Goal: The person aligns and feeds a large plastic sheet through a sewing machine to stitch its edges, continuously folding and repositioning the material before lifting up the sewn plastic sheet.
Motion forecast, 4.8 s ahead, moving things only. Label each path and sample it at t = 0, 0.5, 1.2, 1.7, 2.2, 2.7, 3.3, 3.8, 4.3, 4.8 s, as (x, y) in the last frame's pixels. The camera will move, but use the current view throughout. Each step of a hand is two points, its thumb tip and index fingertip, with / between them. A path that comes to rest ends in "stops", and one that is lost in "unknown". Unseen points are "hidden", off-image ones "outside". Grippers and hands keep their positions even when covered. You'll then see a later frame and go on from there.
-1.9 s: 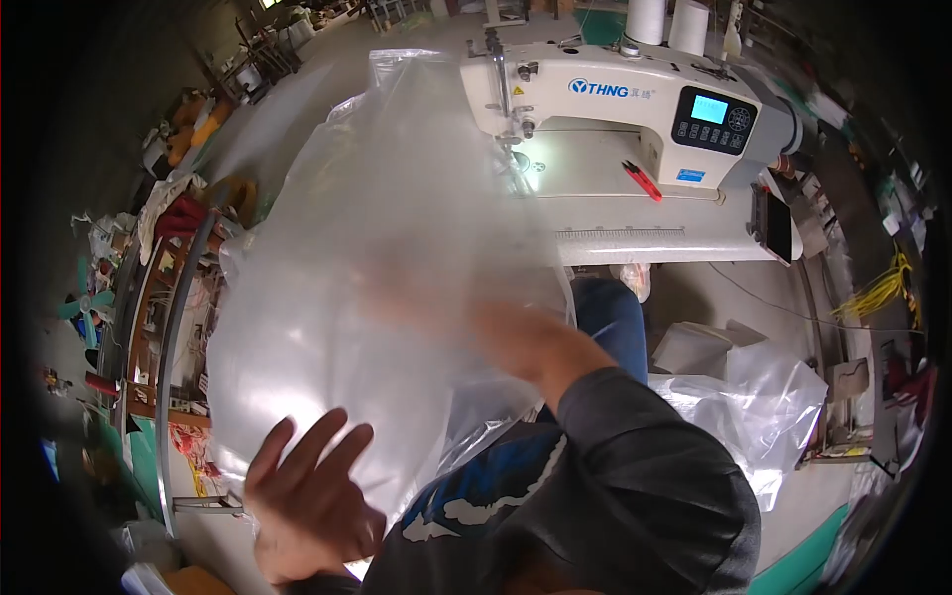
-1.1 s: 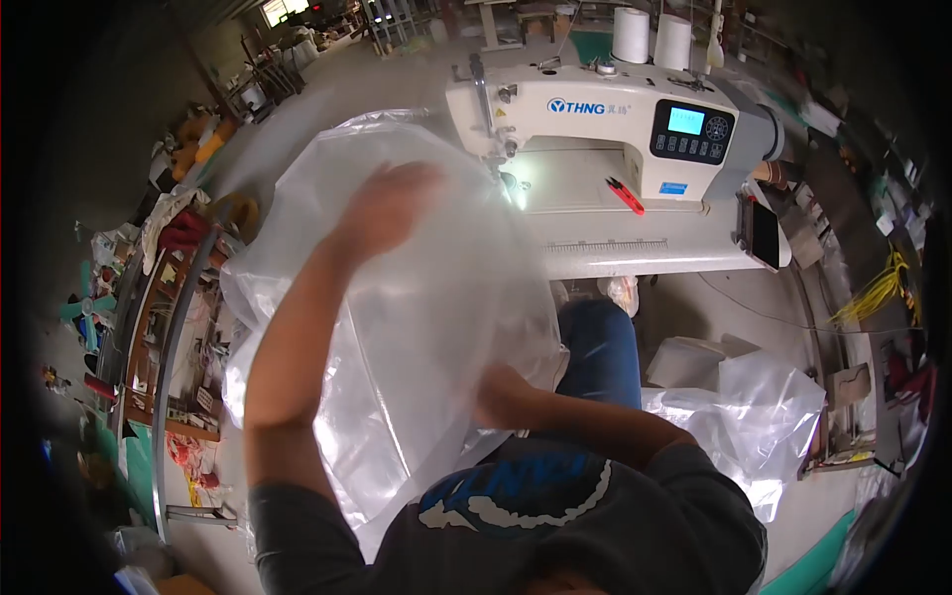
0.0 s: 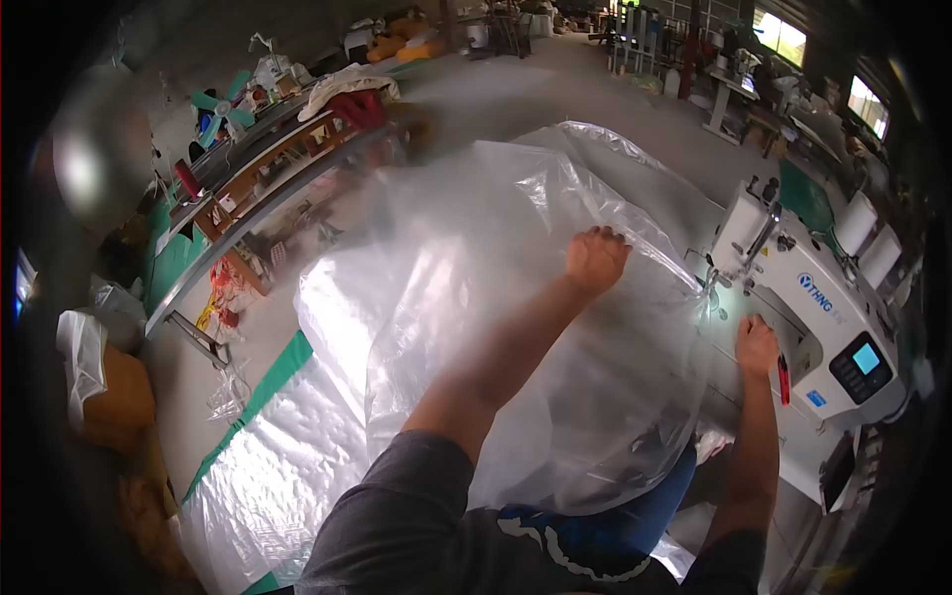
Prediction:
large translucent plastic sheet: (498, 327) (543, 311) (556, 311) (523, 308) (481, 305) (477, 306) (476, 306) (469, 309) (474, 313) (476, 304)
left hand: (625, 260)/(617, 248) (632, 267)/(637, 244) (619, 260)/(626, 248) (616, 261)/(621, 249) stops
right hand: (746, 316)/(751, 328) (748, 298)/(756, 303) (753, 301)/(756, 309) (759, 300)/(761, 306) (763, 303)/(764, 299) (770, 298)/(770, 299) (759, 299)/(760, 303) (748, 309)/(750, 319) (749, 309)/(753, 320) (750, 317)/(750, 315)

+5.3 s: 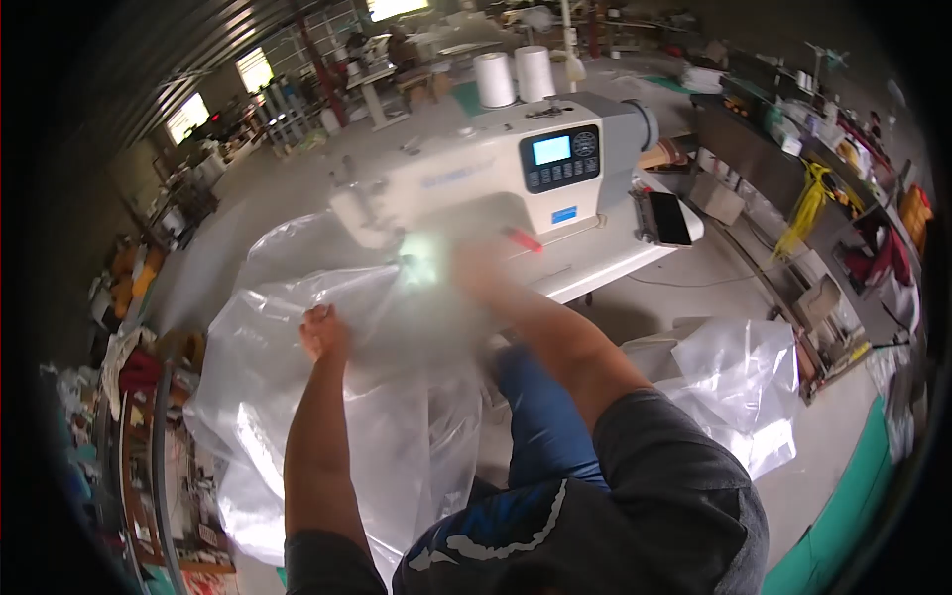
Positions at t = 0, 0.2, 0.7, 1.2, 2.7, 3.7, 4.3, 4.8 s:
large translucent plastic sheet: (357, 409) (348, 406) (341, 405) (335, 399) (299, 472) (352, 425) (354, 417) (329, 395)
left hand: (340, 318)/(330, 308) (348, 317)/(332, 308) (347, 319)/(333, 310) (345, 318)/(331, 308) (446, 469)/(434, 455) (416, 457)/(416, 463) (415, 461)/(420, 463) (409, 435)/(403, 442)
right hand: (454, 271)/(455, 261) (454, 269)/(455, 258) (454, 270)/(454, 257) (453, 267)/(452, 254) (474, 462)/(456, 457) (456, 516)/(461, 512) (429, 523)/(432, 513) (391, 379)/(383, 369)

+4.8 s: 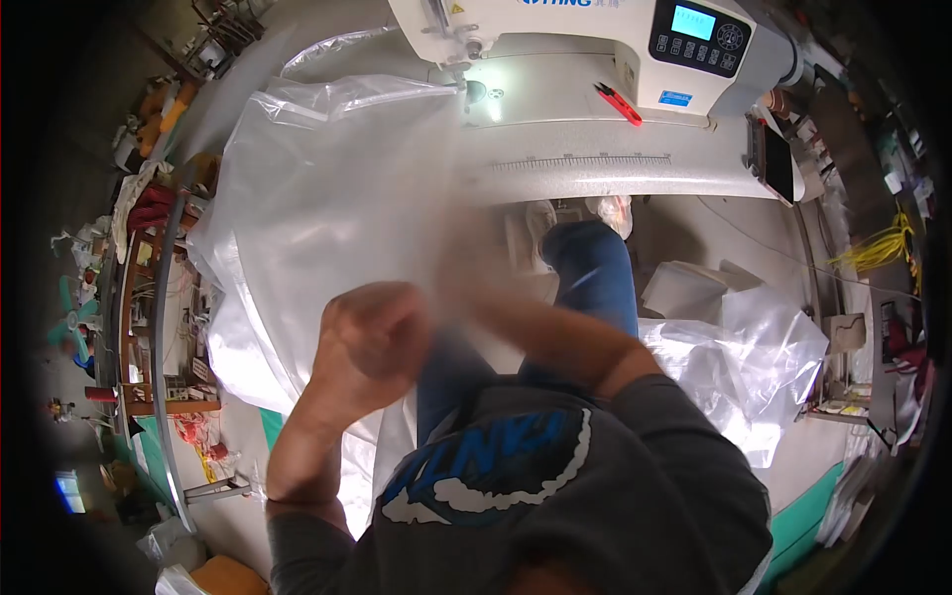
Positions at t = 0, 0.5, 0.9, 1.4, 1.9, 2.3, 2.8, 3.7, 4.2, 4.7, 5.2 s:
large translucent plastic sheet: (327, 238) (343, 265) (351, 272) (338, 250) (330, 235) (321, 233) (315, 241) (318, 173) (279, 255) (275, 302) (268, 317)
left hand: (424, 315)/(414, 325) (457, 345)/(455, 350) (468, 340)/(460, 347) (464, 281)/(453, 285) (452, 177)/(457, 156) (451, 113)/(450, 97) (474, 144)/(467, 124) (449, 62)/(443, 55) (430, 168)/(427, 150) (417, 379)/(413, 350) (414, 382)/(412, 358)
right hand: (416, 227)/(409, 210) (485, 272)/(481, 282) (462, 311)/(466, 328) (471, 295)/(471, 288) (465, 249)/(454, 232) (472, 253)/(458, 235) (486, 245)/(468, 228) (478, 125)/(453, 105) (477, 128)/(452, 103) (478, 136)/(476, 108) (487, 184)/(492, 142)

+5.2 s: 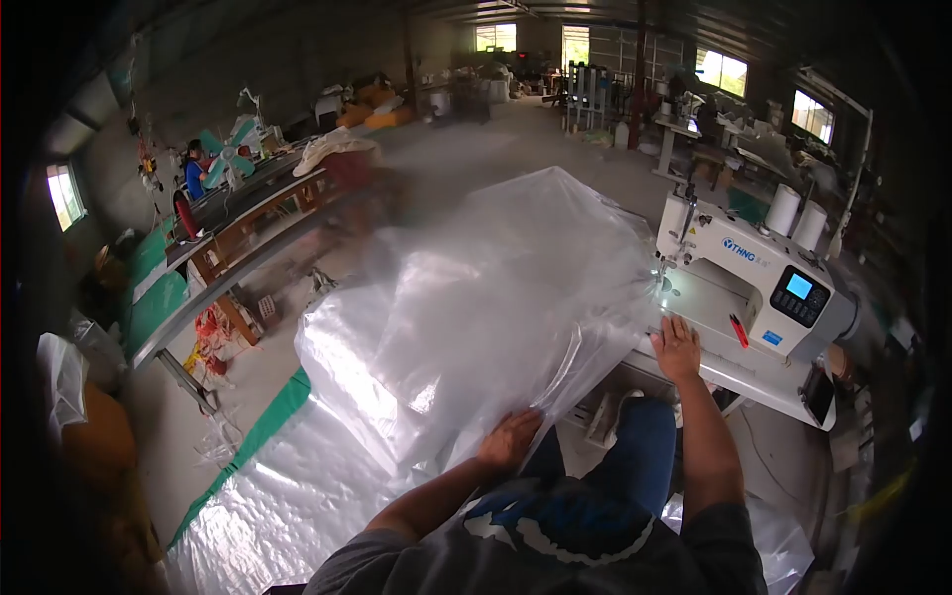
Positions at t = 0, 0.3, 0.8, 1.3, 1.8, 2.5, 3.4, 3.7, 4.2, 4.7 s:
large translucent plastic sheet: (469, 320) (442, 352) (413, 399) (413, 399) (413, 399) (437, 360) (440, 340) (438, 336) (426, 358) (448, 341)
left hand: (528, 437)/(539, 420) (523, 441)/(532, 430) (410, 351)/(373, 286) (295, 457)/(286, 398) (499, 424)/(501, 410) (514, 446)/(513, 422) (520, 416)/(519, 417) (535, 422)/(538, 416) (557, 470)/(567, 450) (499, 393)/(496, 373)
right hand: (654, 341)/(666, 319) (659, 373)/(670, 330) (661, 375)/(671, 330) (661, 375)/(672, 331) (662, 379)/(671, 338) (657, 384)/(672, 340) (519, 466)/(512, 458) (513, 478)/(519, 473) (543, 502)/(543, 498) (546, 503)/(543, 498)

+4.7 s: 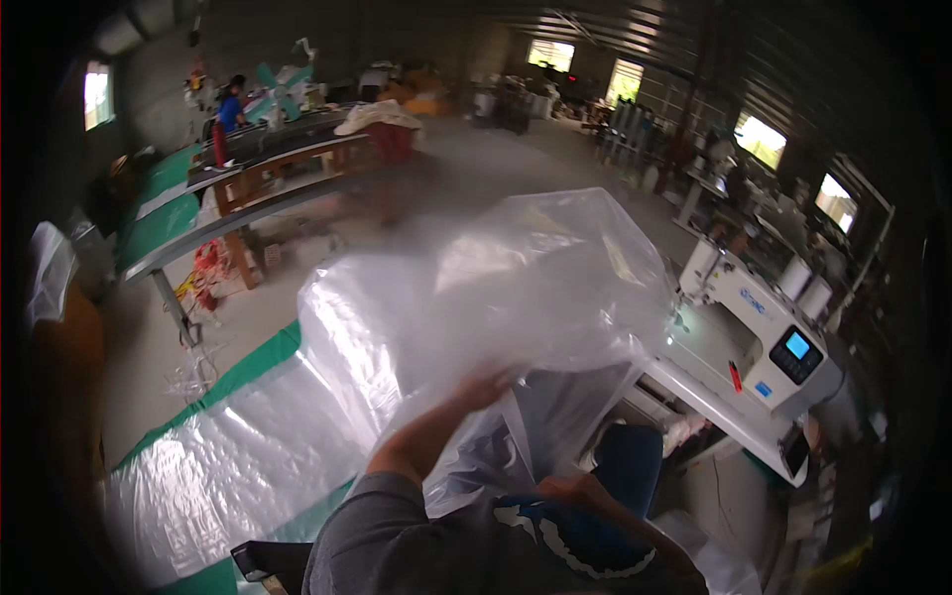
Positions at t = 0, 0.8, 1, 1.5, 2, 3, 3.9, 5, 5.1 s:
large translucent plastic sheet: (483, 320) (554, 338) (544, 341) (531, 359) (532, 362) (582, 351) (558, 372) (612, 342) (618, 340)
left hand: (510, 384)/(508, 366) (523, 426)/(526, 415) (547, 415)/(545, 398) (537, 435)/(538, 431) (545, 446)/(549, 446) (586, 451)/(583, 450) (571, 481)/(563, 483) (603, 490)/(613, 488) (593, 473)/(608, 462)
right hand: (543, 496)/(541, 491) (536, 490)/(542, 489) (539, 491)/(543, 488) (527, 487)/(529, 485) (525, 490)/(528, 489) (658, 373)/(648, 366) (583, 474)/(573, 481) (614, 438)/(615, 423) (625, 436)/(627, 423)

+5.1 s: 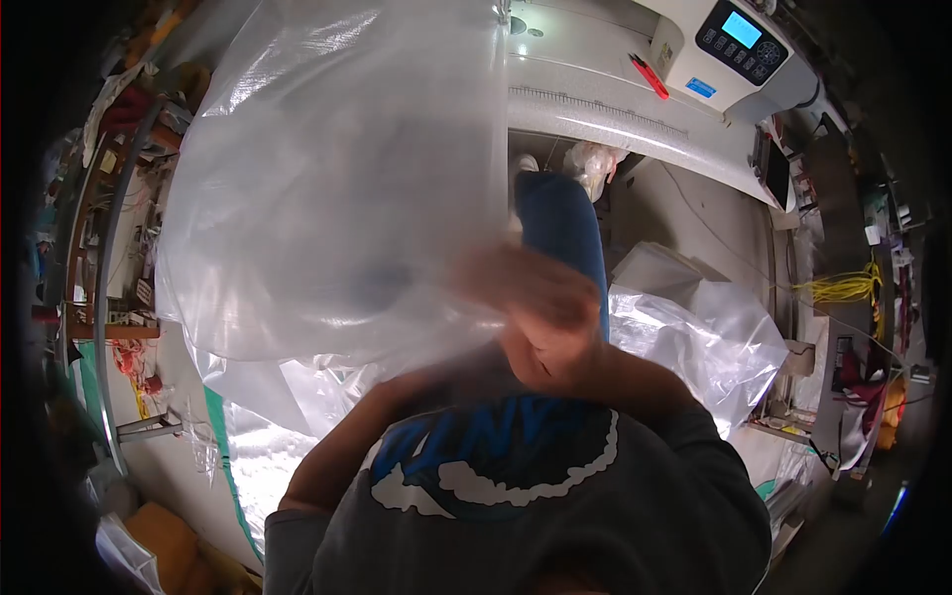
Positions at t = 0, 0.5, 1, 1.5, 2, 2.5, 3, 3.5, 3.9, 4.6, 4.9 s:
large translucent plastic sheet: (335, 186) (302, 143) (289, 81) (305, 43) (298, 24) (250, 41) (268, 44) (278, 70) (293, 64) (287, 71) (286, 67)
left hand: (479, 365)/(495, 327) (298, 175)/(294, 128) (304, 39)/(298, 27) (344, 2)/outside (359, 10)/outside (213, 120)/(203, 107) (433, 76)/(424, 71) (475, 87)/(464, 94) (513, 61)/(535, 44) (469, 25)/(473, 17) (469, 19)/(469, 9)
right hand: (482, 318)/(469, 300) (492, 278)/(478, 255) (488, 172)/(479, 151) (501, 92)/(491, 77) (498, 57)/(492, 44) (479, 55)/(475, 47) (490, 54)/(488, 52) (502, 69)/(486, 61) (495, 122)/(490, 95) (517, 61)/(503, 54) (517, 47)/(503, 43)

